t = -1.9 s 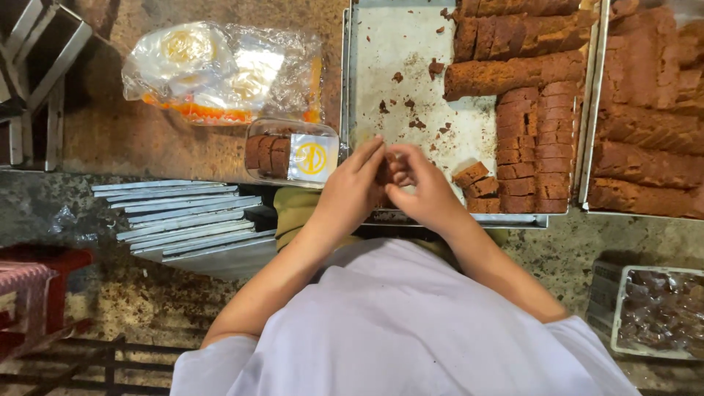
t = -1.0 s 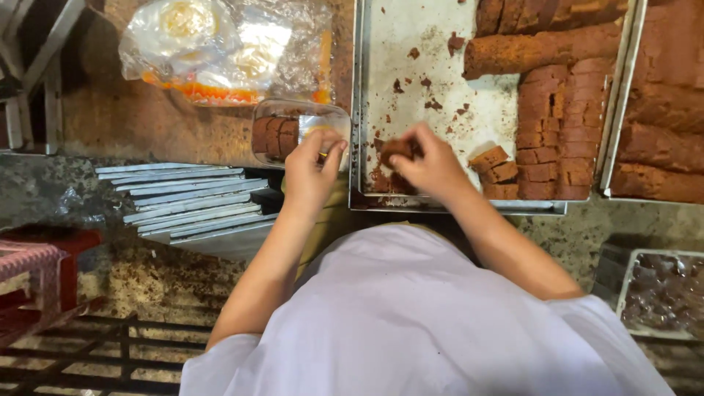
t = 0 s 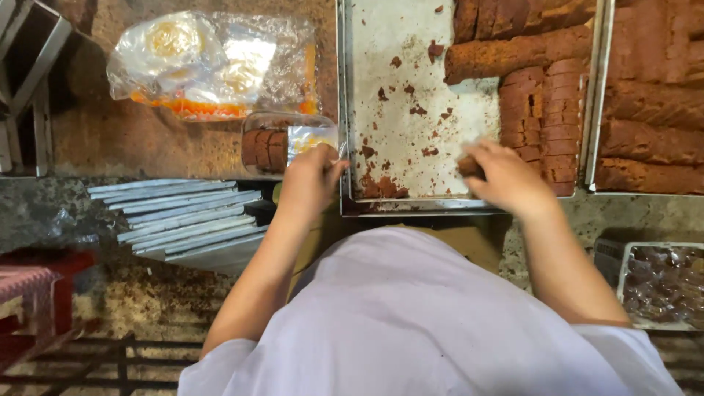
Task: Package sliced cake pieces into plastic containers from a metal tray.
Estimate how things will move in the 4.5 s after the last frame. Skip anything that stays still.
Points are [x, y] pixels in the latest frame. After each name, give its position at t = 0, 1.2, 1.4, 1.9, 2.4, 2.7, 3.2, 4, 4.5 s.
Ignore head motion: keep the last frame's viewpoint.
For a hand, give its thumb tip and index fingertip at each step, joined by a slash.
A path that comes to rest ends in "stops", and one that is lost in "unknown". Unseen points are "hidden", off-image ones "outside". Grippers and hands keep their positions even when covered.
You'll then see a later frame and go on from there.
brown cake slices: [471, 166] [469, 82] [468, 61] hidden hidden hidden hidden hidden hidden
clear wrapper with yellow logo: [315, 143] [441, 67] [478, 44] hidden hidden hidden hidden hidden hidden
brown cake slices: [480, 172] [480, 172] [480, 172] [442, 154] [404, 157] [474, 64] hidden hidden hidden
clear wrapper with yellow logo: hidden [304, 146] [304, 146] [324, 143] [388, 147] [494, 19] hidden hidden hidden
brown cake slices: [489, 191] [489, 191] [489, 191] [489, 191] [489, 191] [489, 191] [489, 191] [386, 169] [415, 146]
clear wrapper with yellow logo: hidden hidden hidden hidden [306, 149] [306, 149] [313, 143] [381, 170] [421, 139]
left hand: [339, 165]/[339, 160] [414, 204]/[433, 183] [341, 159]/[353, 145] [348, 164]/[356, 154] [393, 188]/[407, 158] [349, 166]/[358, 152] [340, 168]/[337, 163] [375, 182]/[390, 152] [422, 186]/[447, 161]
right hand: [467, 170]/[464, 137] [425, 186]/[421, 143] [487, 158]/[497, 116] [427, 173]/[441, 144] [397, 180]/[396, 142] [486, 145]/[498, 101] [457, 195]/[455, 169] [393, 180]/[400, 171] [422, 161]/[434, 123]

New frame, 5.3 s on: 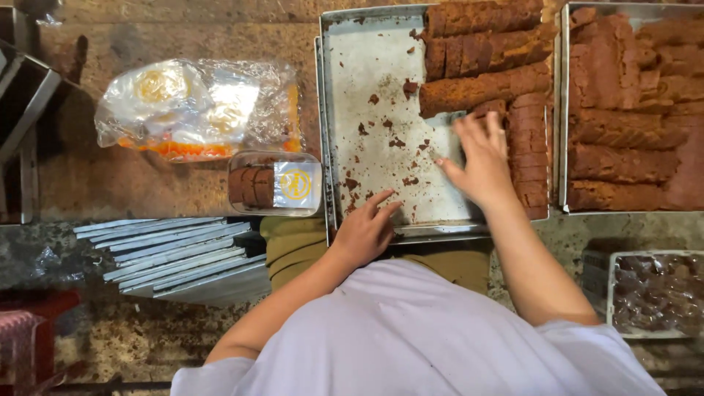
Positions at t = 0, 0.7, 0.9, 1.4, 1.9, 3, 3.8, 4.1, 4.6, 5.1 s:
brown cake slices: hidden [414, 163] [419, 188] [437, 161] [364, 198] hidden hidden hidden hidden hidden
clear wrapper with yellow logo: [296, 185] [296, 185] [296, 185] [297, 180] [372, 191] hidden hidden hidden hidden hidden
brown cake slices: hidden [391, 141] [396, 137] [396, 137] [396, 137] [412, 114] [387, 186] hidden hidden hidden
clear wrapper with yellow logo: hidden hidden hidden hidden [299, 188] [295, 182] [374, 182] hidden hidden hidden
brown cake slices: hidden [395, 160] [386, 172] [386, 172] [386, 172] [386, 172] [386, 172] [386, 172] [401, 151] [402, 152]
left hand: [389, 225]/[400, 205] [385, 225]/[397, 212] [351, 203]/[359, 191] [309, 196]/[311, 193] [359, 212]/[369, 176] [316, 203]/[318, 198] [371, 213]/[384, 186] [330, 198]/[336, 183] [309, 200]/[308, 203] [312, 195]/[316, 195]
right hand: [445, 157]/[474, 113] [426, 164]/[434, 144] [418, 200]/[415, 171] [429, 172]/[437, 156] [375, 209]/[381, 201] [415, 129]/[421, 107] [374, 202]/[372, 172] [416, 154]/[398, 113] [405, 171]/[395, 137] [402, 169]/[397, 137]

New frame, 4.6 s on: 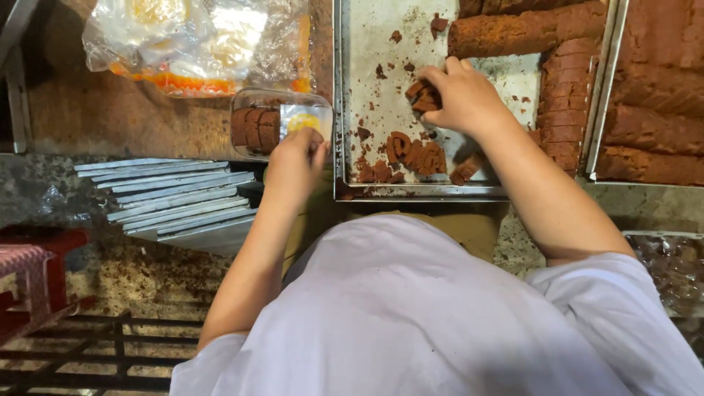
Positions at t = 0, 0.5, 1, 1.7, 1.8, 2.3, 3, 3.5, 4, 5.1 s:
brown cake slices: [424, 97] [424, 98] [386, 144] [423, 148] hidden hidden hidden hidden hidden hidden
clear wrapper with yellow logo: [305, 123] [306, 120] [372, 149] [435, 127] hidden hidden hidden hidden hidden hidden
brown cake slices: [399, 147] [399, 147] [399, 147] [399, 147] [399, 147] [385, 140] [400, 109] [375, 155] [428, 166] hidden
clear wrapper with yellow logo: hidden hidden [304, 127] [304, 127] [304, 127] [303, 119] [310, 127] [362, 144] [436, 154] hidden
brown cake slices: [428, 157] [428, 157] [428, 157] [428, 157] [428, 157] [428, 157] [428, 157] hidden hidden [391, 138]
clear wrapper with yellow logo: hidden hidden hidden hidden hidden hidden hidden [305, 132] [305, 132] [379, 146]
left hand: [319, 146]/[318, 149] [322, 141]/[327, 141] [367, 163]/[375, 123] [368, 162]/[379, 141] [339, 150]/[343, 135] [332, 145]/[333, 139] [345, 151]/[352, 141] [362, 157]/[371, 121] [378, 169]/[392, 157] [377, 158]/[392, 124]
right hand: [426, 121]/[417, 80] [423, 118]/[420, 81] [391, 156]/[385, 126] [432, 128]/[429, 101] [475, 90]/[489, 56] [393, 157]/[392, 135] [398, 134]/[406, 101] [378, 166]/[371, 136] [440, 146]/[429, 117] [399, 155]/[412, 130]

